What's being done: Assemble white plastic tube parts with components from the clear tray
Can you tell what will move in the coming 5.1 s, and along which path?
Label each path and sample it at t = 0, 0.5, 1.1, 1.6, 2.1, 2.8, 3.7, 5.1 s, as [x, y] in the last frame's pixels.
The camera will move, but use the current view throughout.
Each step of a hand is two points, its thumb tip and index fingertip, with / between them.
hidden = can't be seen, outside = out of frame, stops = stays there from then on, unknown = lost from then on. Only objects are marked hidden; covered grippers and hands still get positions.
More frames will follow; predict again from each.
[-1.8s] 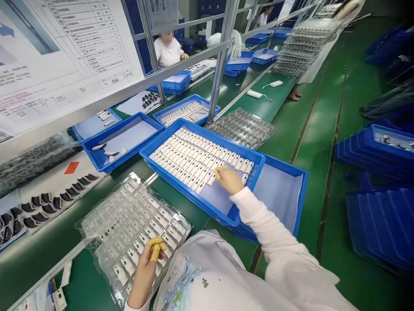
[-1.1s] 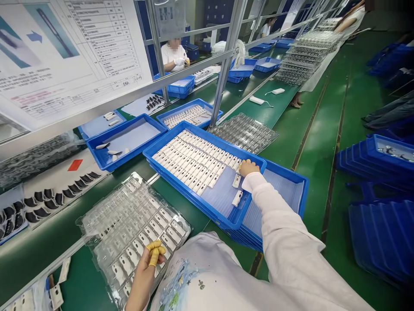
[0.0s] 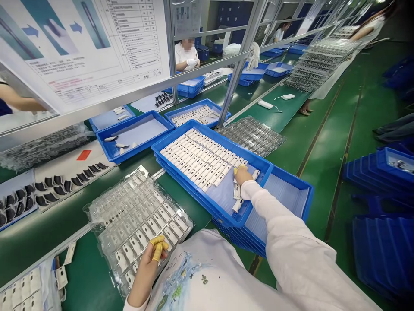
white plastic half-shell: [237, 171] [236, 174] [200, 198] [149, 244] [149, 250] [149, 275] [148, 274] [140, 255]
white plastic half-shell: hidden [240, 188] [212, 210] [163, 244] [153, 260] [162, 265] [161, 266] [155, 237]
left hand: [160, 241]/[164, 238] [159, 241]/[162, 237] [164, 239]/[169, 230] [149, 261]/[147, 231] [158, 264]/[165, 239] [161, 281]/[154, 248] [156, 274]/[152, 249] [134, 256]/[140, 234]
right hand: [232, 175]/[235, 171] [232, 175]/[234, 173] [202, 195]/[204, 198] [146, 244]/[149, 234] [145, 253]/[148, 238] [152, 300]/[127, 262] [154, 286]/[134, 267] [154, 233]/[158, 226]

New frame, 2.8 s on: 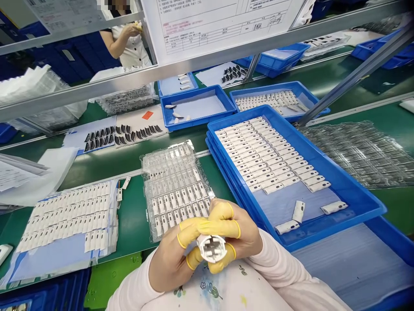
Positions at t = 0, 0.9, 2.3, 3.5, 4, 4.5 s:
white plastic half-shell: [204, 247] [200, 244] [191, 221] [195, 224] [189, 213] [187, 203]
white plastic half-shell: [219, 247] [213, 245] [209, 215] [209, 218] [204, 209] [200, 199]
left hand: [206, 255]/[210, 226] [200, 245]/[204, 224] [188, 220]/[192, 202] [190, 215]/[188, 209] [184, 199]/[185, 187] [178, 199]/[183, 186]
right hand: [207, 271]/[196, 227] [206, 259]/[194, 232] [212, 211]/[212, 205] [207, 203]/[201, 203] [199, 189]/[188, 193] [195, 184]/[192, 187]

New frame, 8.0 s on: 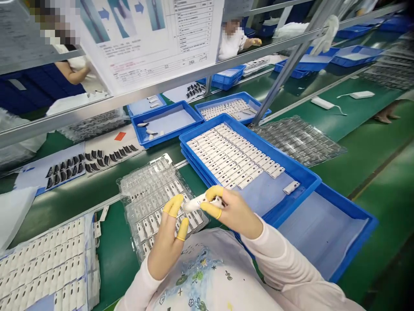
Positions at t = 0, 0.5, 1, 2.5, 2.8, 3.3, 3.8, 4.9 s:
white plastic half-shell: [196, 203] [172, 222] [176, 227] [179, 254] [177, 258] [177, 251] [174, 242] [169, 233]
white plastic half-shell: [215, 202] [194, 220] [189, 226] [197, 252] [197, 256] [195, 249] [191, 239] [186, 228]
left hand: [183, 219]/[182, 198] [183, 232]/[181, 215] [186, 237]/[185, 221] [183, 252]/[183, 225] [182, 251]/[183, 225] [181, 246]/[184, 224] [179, 241]/[182, 219] [164, 234]/[170, 210]
right hand: [202, 202]/[208, 202] [173, 229]/[171, 209] [174, 238]/[164, 203] [179, 255]/[176, 239] [179, 256]/[173, 243] [179, 257]/[165, 234] [184, 246]/[167, 230] [179, 209]/[183, 218]

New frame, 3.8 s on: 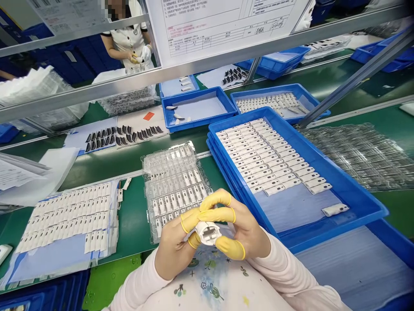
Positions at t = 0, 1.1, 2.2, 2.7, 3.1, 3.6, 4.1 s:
white plastic half-shell: [202, 233] [194, 222] [199, 219] [198, 216] [199, 216] [198, 220] [200, 221]
white plastic half-shell: [214, 233] [210, 221] [216, 209] [219, 222] [215, 212] [211, 219] [215, 221]
left hand: [205, 233]/[213, 213] [192, 221]/[197, 199] [196, 217]/[203, 204] [194, 213]/[198, 200] [195, 214]/[200, 200] [194, 219]/[201, 199] [196, 216]/[201, 202]
right hand: [217, 242]/[200, 220] [213, 202]/[210, 211] [219, 196]/[216, 199] [222, 210]/[220, 209] [217, 197]/[216, 202] [215, 203]/[212, 211] [219, 200]/[213, 207]

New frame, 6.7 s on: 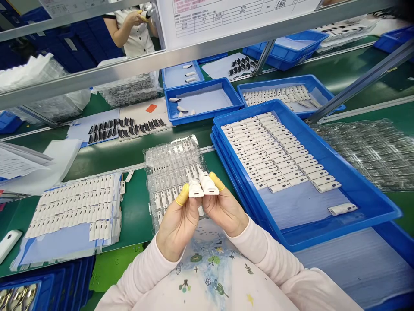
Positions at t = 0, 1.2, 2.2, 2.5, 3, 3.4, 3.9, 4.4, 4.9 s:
white plastic half-shell: [195, 188] [176, 172] hidden hidden hidden hidden hidden hidden hidden
white plastic half-shell: [342, 208] [342, 208] [342, 208] [356, 206] hidden hidden hidden hidden hidden
white plastic half-shell: [329, 186] [329, 186] [329, 186] [329, 186] [339, 190] [333, 194] [326, 199] [310, 176] [279, 165]
left hand: [185, 188]/[192, 175] [180, 171]/[177, 168] [176, 184]/[175, 183] [185, 194]/[182, 190] [188, 199]/[185, 196] [189, 199]/[187, 196] [192, 198]/[189, 193] [201, 201]/[199, 196] [196, 201]/[197, 197]

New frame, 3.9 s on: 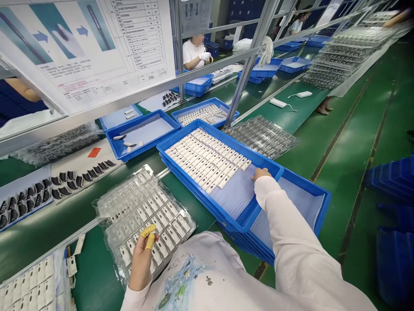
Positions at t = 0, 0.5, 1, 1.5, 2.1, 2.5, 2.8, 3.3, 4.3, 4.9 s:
white plastic half-shell: hidden hidden hidden hidden [175, 234] [160, 237] [152, 232] [153, 250] [163, 260] [157, 252]
white plastic half-shell: [253, 177] [236, 166] [217, 166] [210, 162] [167, 238] [155, 233] [150, 237] [145, 255] [153, 267] [148, 258]
left hand: [153, 232]/[153, 227] [157, 231]/[159, 225] [154, 233]/[158, 227] [152, 233]/[156, 227] [160, 246]/[172, 239] [156, 240]/[154, 222] [157, 246]/[151, 225] [150, 265]/[139, 244] [154, 268]/[146, 251] [149, 262]/[140, 244]
right hand: [251, 175]/[255, 173] [236, 168]/[239, 168] [218, 167]/[221, 163] [209, 166]/[210, 165] [174, 227]/[175, 227] [149, 220]/[152, 211] [143, 229]/[146, 221] [147, 272]/[128, 240] [149, 272]/[125, 256] [147, 267]/[127, 248]

